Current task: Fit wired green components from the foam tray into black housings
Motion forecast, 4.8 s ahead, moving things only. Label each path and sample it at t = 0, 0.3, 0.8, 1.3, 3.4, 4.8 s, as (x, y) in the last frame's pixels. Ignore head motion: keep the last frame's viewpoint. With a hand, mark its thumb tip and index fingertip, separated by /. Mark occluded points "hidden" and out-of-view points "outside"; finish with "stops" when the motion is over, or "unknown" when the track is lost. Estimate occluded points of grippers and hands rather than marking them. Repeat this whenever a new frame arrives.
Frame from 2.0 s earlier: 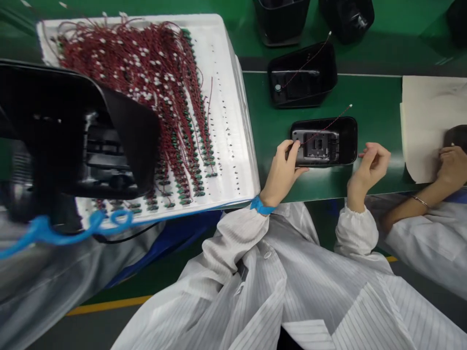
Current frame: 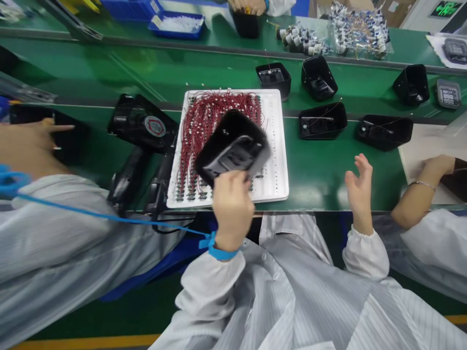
black plastic housing: (233, 151) (339, 186) (337, 170) (336, 170) hidden (336, 162)
green component with red wire: hidden hidden hidden (266, 193) (321, 174) (314, 166)
left hand: (246, 182)/(252, 173) (330, 209)/(333, 208) (257, 178)/(259, 177) (262, 190)/(268, 191) unknown
right hand: (348, 172)/(356, 155) (357, 191)/(369, 169) (362, 173)/(366, 161) (366, 187)/(359, 178) (321, 172)/(318, 174) (353, 171)/(345, 172)

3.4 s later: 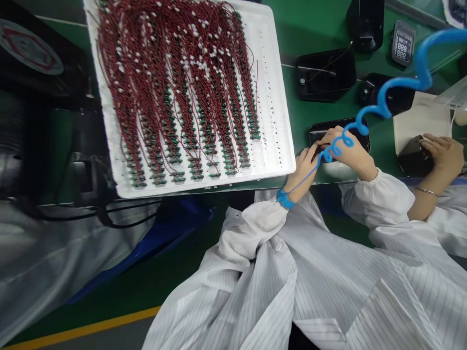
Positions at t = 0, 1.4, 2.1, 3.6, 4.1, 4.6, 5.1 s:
black plastic housing: hidden (337, 134) (360, 136) hidden (391, 111) stops
black plastic housing: outside outside outside outside outside (348, 106) (334, 140)
green component with red wire: (319, 146) (313, 137) hidden hidden hidden hidden hidden
right hand: (320, 144)/(316, 146) (356, 142)/(345, 144) unknown

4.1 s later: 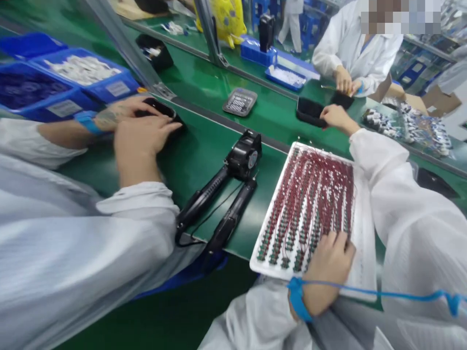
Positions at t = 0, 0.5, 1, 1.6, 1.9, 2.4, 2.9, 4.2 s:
black plastic housing: (312, 112) (417, 233) (392, 253) (400, 259) (400, 259) (400, 259) (400, 259) (406, 261)
green component with red wire: hidden hidden hidden (331, 260) outside (411, 331) (394, 297) hidden
left hand: (347, 250)/(348, 251) (336, 239)/(338, 243) (329, 245)/(328, 243) (323, 247)/(328, 262) (405, 333)/(397, 342) (417, 346)/(418, 329) (386, 295)/(386, 303) unknown
right hand: (324, 114)/(325, 121) (443, 279)/(431, 270) (409, 285)/(399, 271) (405, 290)/(397, 276) (423, 334)/(421, 309) (416, 330)/(404, 322) (408, 307)/(395, 299) (410, 277)/(410, 276)

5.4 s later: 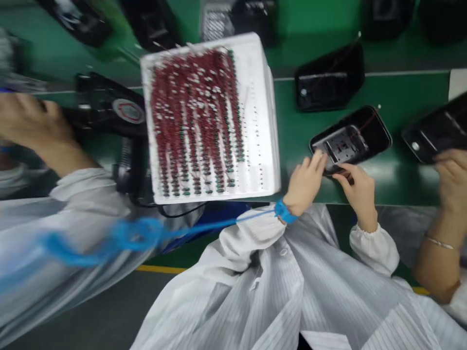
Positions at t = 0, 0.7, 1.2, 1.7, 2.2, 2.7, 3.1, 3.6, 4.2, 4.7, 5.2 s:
black plastic housing: (350, 140) (392, 127) (423, 92) (435, 78) stops
black plastic housing: (150, 21) (150, 21) (221, 81) (285, 135) (343, 184) (348, 161) (350, 152) stops
green component with red wire: hidden hidden hidden hidden hidden hidden (242, 151) (242, 150) (303, 222) (307, 207) (312, 196)
left hand: (316, 172)/(326, 157) (127, 52)/(155, 70) unknown
right hand: (335, 172)/(336, 166) (367, 145)/(375, 147) (386, 123)/(403, 119) (388, 124)/(402, 117) (369, 210)/(416, 152) unknown

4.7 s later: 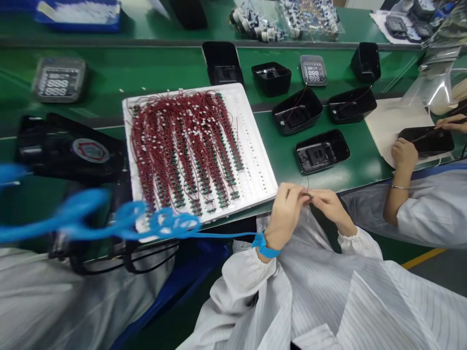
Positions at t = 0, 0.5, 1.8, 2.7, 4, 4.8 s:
black plastic housing: (322, 152) (322, 152) (322, 152) (323, 148) (340, 134) (353, 122)
green component with red wire: (306, 195) (306, 190) (309, 165) (306, 156) (319, 143) hidden
left hand: (303, 194)/(307, 191) (310, 193)/(311, 186) (305, 166)/(307, 158) (308, 172)/(304, 157) (321, 160)/(321, 142) (248, 140)/(250, 121)
right hand: (309, 201)/(296, 199) (309, 186)/(307, 189) (311, 163)/(309, 163) (305, 150)/(304, 156) (344, 148)/(343, 141) (316, 160)/(318, 150)

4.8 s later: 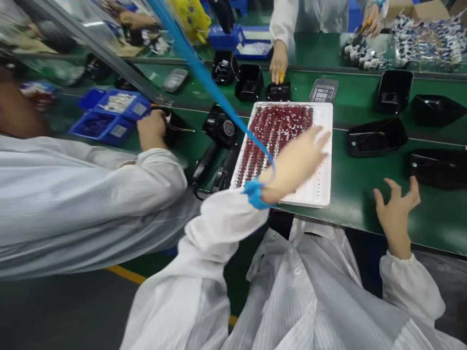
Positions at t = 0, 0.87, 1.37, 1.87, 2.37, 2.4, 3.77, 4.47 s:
black plastic housing: (249, 83) (247, 73) (371, 173) (390, 197) (384, 183) stops
green component with red wire: hidden hidden hidden hidden (306, 169) (306, 168) (359, 206) (358, 186)
left hand: (323, 151)/(330, 137) (265, 78)/(261, 76) (337, 191)/(335, 196) (301, 174)/(298, 170) (301, 167)/(303, 169) (300, 166)/(301, 168) (356, 210)/(358, 200) (348, 202)/(357, 192)
right hand: (375, 191)/(381, 181) (346, 195)/(352, 179) (392, 212)/(409, 184) (398, 209)/(429, 197) (398, 205)/(425, 193) (399, 206)/(426, 194) (364, 206)/(360, 207) (361, 185)/(357, 187)

